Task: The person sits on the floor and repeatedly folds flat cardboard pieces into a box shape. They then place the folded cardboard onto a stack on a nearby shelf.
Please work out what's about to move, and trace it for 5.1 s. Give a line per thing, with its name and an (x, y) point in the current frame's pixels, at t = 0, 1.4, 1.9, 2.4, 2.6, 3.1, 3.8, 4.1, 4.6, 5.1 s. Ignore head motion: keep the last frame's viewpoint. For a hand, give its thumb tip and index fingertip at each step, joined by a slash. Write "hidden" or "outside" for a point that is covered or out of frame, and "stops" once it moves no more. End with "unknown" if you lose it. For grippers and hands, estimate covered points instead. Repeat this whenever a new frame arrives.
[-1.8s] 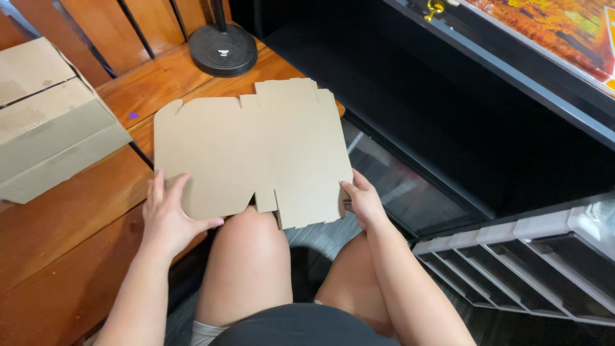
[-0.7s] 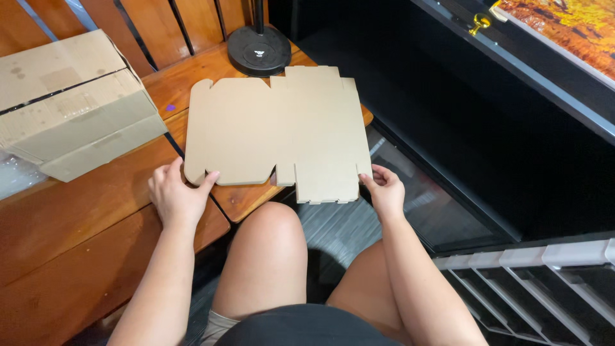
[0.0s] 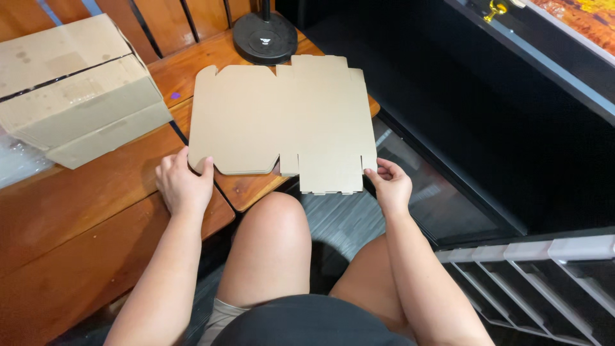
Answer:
left hand: (209, 160)/(187, 150) (210, 161)/(189, 148) (216, 160)/(196, 149) (219, 165)/(198, 155) (220, 165)/(194, 154) (215, 165)/(193, 156) (217, 168)/(197, 158) (217, 174)/(193, 153) (217, 175)/(197, 156) (217, 169)/(193, 154)
right hand: (365, 171)/(378, 162) (375, 165)/(385, 158) (388, 164)/(393, 158) (383, 164)/(391, 158) (368, 171)/(387, 159) stops

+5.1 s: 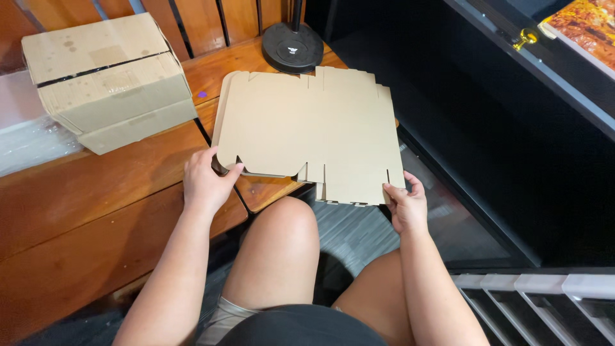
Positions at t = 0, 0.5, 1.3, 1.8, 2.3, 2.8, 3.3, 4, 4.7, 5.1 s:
die-cut cardboard box blank: (311, 130) (311, 126) (354, 116) (374, 132) (373, 134) (377, 130) (352, 112) (351, 121) (499, 104) outside
left hand: (238, 167)/(216, 151) (223, 136)/(218, 136) (346, 141)/(342, 127) (349, 161)/(344, 144) (349, 136)/(336, 132) (352, 140)/(340, 125) (340, 136)/(325, 121) (306, 110)/(288, 100) (352, 106)/(353, 102) (537, 47)/(522, 52)
right hand: (386, 184)/(404, 174) (384, 186)/(403, 176) (383, 184)/(400, 168) (385, 185)/(401, 169) (389, 185)/(408, 168) (394, 186)/(411, 166) (384, 186)/(382, 181) (377, 193)/(394, 187) (578, 242)/outside outside

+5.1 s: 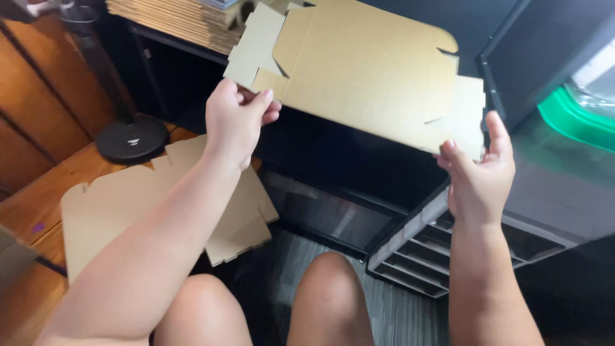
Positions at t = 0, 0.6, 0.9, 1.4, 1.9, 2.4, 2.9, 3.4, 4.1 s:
die-cut cardboard box blank: (360, 72) (388, 47) (379, 56) (377, 63) stops
die-cut cardboard box blank: (130, 202) (130, 202) (130, 202) (130, 202) (130, 202) (130, 202) (130, 202) (130, 202) (179, 206)
left hand: (268, 91)/(260, 97) (314, 56)/(306, 60) (314, 56)/(303, 50) (333, 72)/(339, 60) (332, 69)/(336, 70) (330, 67)/(335, 68) (325, 69)/(322, 51) (173, 222)/(166, 214) (103, 292)/(65, 285)
right hand: (448, 141)/(491, 116) (450, 101)/(466, 87) (439, 103)/(453, 92) (432, 96)/(439, 84) (419, 97)/(419, 97) (418, 97)/(417, 98) (412, 88)/(418, 80) (288, 186)/(287, 179) (274, 215)/(279, 211)

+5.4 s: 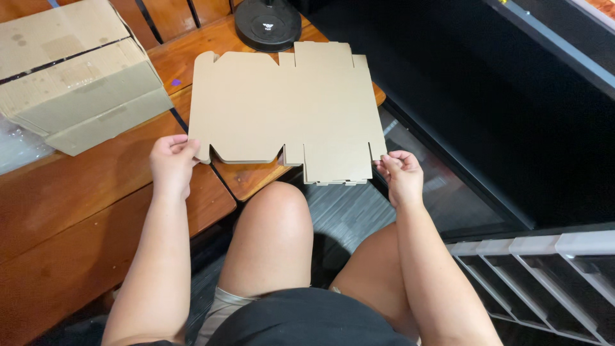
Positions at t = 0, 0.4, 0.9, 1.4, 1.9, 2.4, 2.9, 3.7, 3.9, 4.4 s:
die-cut cardboard box blank: (286, 109) (291, 108) (297, 109) (301, 111) (300, 111) (301, 111) (302, 110) stops
left hand: (197, 141)/(186, 139) (200, 141)/(190, 139) (209, 143)/(196, 139) (213, 145)/(200, 136) (207, 145)/(201, 136) (209, 144)/(201, 135) (211, 144)/(205, 134) stops
right hand: (385, 156)/(392, 153) (383, 155)/(390, 146) (397, 153)/(400, 143) (399, 157)/(400, 146) (397, 157)/(399, 150) (394, 158)/(399, 152) (395, 159)/(401, 152) stops

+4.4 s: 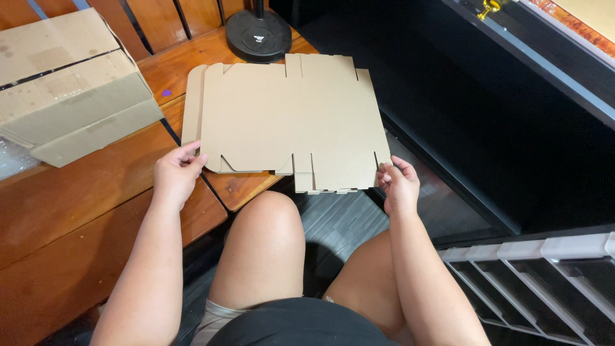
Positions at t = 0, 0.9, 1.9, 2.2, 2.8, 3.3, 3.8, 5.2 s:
die-cut cardboard box blank: (295, 120) (294, 121) (304, 114) (296, 109) (273, 116) (277, 119) (291, 123) (292, 76)
left hand: (204, 157)/(197, 143) (203, 157)/(197, 144) (214, 144)/(203, 139) (227, 149)/(206, 129) (221, 149)/(213, 134) (222, 150)/(212, 135) (234, 130)/(234, 121) (273, 108)/(256, 114)
right hand: (386, 164)/(393, 158) (386, 164)/(393, 159) (402, 135)/(411, 125) (338, 134)/(346, 115) (318, 145)/(327, 132) (315, 145)/(318, 136) (343, 152)/(345, 138) (338, 162)/(362, 135)

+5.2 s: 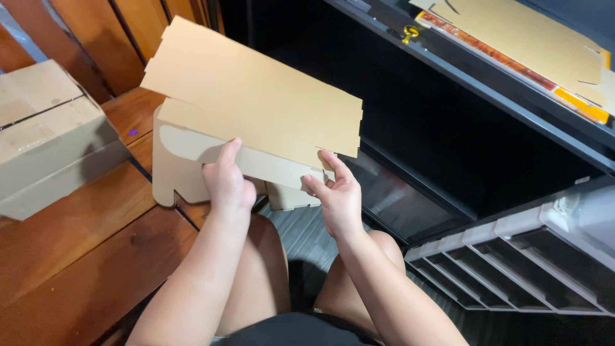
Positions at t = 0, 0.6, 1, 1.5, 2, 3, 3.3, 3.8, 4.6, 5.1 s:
die-cut cardboard box blank: (255, 108) (335, 71) (511, 17) outside (560, 22) (537, 31) (541, 31) (540, 31) (540, 31) (548, 30)
left hand: (241, 137)/(225, 145) (253, 138)/(221, 85) (399, 58)/(393, 41) (458, 12)/outside (452, 5)/(461, 2) (434, 16)/(445, 34) (429, 16)/(438, 35) (433, 17)/(443, 35) (436, 17)/(447, 24) (429, 37)/(434, 28)
right hand: (306, 179)/(325, 152) (409, 160)/(434, 118) (563, 118)/(603, 76) (606, 82)/outside (587, 77)/outside (583, 91)/outside (584, 90)/outside (586, 92)/outside (582, 91)/outside outside

